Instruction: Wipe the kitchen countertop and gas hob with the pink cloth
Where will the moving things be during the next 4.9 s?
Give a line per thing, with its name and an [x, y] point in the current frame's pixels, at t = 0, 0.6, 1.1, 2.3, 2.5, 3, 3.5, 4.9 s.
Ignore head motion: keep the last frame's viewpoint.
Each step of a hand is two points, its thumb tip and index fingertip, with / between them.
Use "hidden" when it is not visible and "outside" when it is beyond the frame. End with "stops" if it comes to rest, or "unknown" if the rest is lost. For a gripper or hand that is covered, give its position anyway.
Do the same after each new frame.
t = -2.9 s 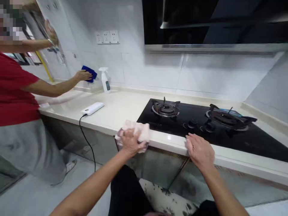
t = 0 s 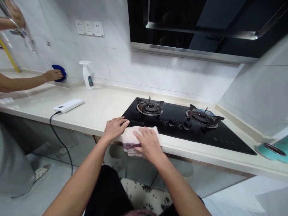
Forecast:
pink cloth with purple band: [139, 140] [217, 158] [156, 145] [195, 142] [173, 142] [144, 139] [226, 159] [133, 141]
left hand: [128, 122]/[128, 121] [129, 123]/[128, 121] [130, 124]/[128, 121] [129, 124]/[128, 121] [129, 124]/[128, 121] [128, 124]/[128, 121] [129, 124]/[128, 121] [147, 149]/[145, 129]
right hand: [135, 148]/[134, 132] [220, 161]/[221, 147] [148, 142]/[150, 131] [188, 134]/[193, 131] [164, 138]/[168, 134] [141, 149]/[136, 137] [226, 168]/[226, 152] [142, 149]/[137, 135]

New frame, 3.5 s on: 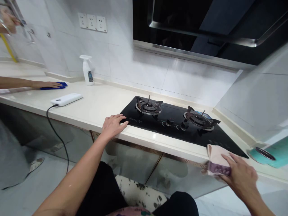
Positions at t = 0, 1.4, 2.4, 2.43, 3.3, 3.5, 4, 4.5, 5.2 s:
pink cloth with purple band: [219, 161] [130, 138] [165, 149] [162, 148] [88, 127] [100, 131] [164, 149] [130, 140] [100, 131]
left hand: [127, 122]/[126, 119] [143, 147]/[142, 128] [171, 159]/[172, 144] [168, 158]/[168, 143] [90, 123]/[89, 119] [102, 126]/[101, 123] [172, 158]/[168, 145] [134, 148]/[133, 135] [103, 129]/[100, 123]
right hand: [219, 169]/[219, 154] [138, 147]/[134, 133] [191, 150]/[191, 141] stops

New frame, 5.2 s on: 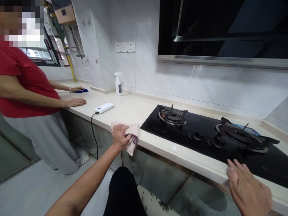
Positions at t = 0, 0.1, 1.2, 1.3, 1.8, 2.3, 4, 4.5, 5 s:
pink cloth with purple band: [128, 136] [136, 141] [128, 135] [127, 135] [132, 124] [134, 121] [139, 115] [130, 123] [162, 136]
left hand: [130, 134]/[128, 128] [141, 139]/[138, 133] [128, 130]/[130, 127] [127, 128]/[130, 126] [137, 116]/[136, 116] [141, 122]/[139, 118] [145, 116]/[143, 112] [139, 125]/[137, 119] [177, 145]/[174, 133]

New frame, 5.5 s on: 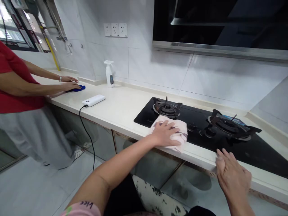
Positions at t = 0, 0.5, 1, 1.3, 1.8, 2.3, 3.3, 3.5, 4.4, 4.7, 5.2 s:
pink cloth with purple band: [171, 133] [127, 117] [152, 129] [177, 134] [176, 135] [159, 128] [238, 160] [213, 152] [173, 137] [213, 154] [247, 167]
left hand: [182, 144]/[179, 129] [137, 121]/[134, 113] [168, 137]/[162, 125] [194, 149]/[189, 133] [159, 129]/[159, 121] [152, 122]/[152, 121] [152, 124]/[150, 120] [153, 124]/[150, 120] [150, 122]/[149, 120] [151, 123]/[149, 121] [152, 124]/[149, 121]
right hand: [221, 160]/[218, 150] [221, 159]/[217, 150] [222, 160]/[218, 150] [221, 159]/[218, 150] [195, 144]/[194, 135] [153, 127]/[159, 121] [236, 154]/[242, 153] [207, 144]/[213, 144] [168, 137]/[171, 132] [211, 151]/[214, 147] [241, 164]/[248, 163]

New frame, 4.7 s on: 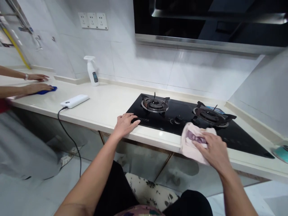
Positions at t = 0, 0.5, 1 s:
pink cloth with purple band: [197, 143] [224, 151] [143, 133]
right hand: [195, 140]/[198, 137] [220, 148]/[226, 147] [136, 141]/[140, 132]

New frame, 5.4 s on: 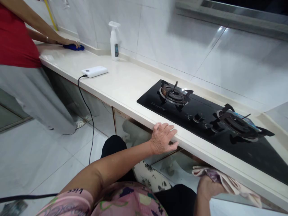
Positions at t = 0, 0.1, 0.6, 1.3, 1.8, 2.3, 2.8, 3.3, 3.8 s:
pink cloth with purple band: hidden hidden hidden [199, 172] [178, 155] [182, 156] [174, 150] [144, 135] [118, 117]
left hand: [176, 142]/[177, 131] [176, 142]/[177, 131] [175, 144]/[178, 135] [176, 142]/[177, 132] [176, 142]/[176, 131] [174, 143]/[177, 132] [160, 167]/[163, 157] [141, 132]/[145, 129] [115, 117]/[112, 117]

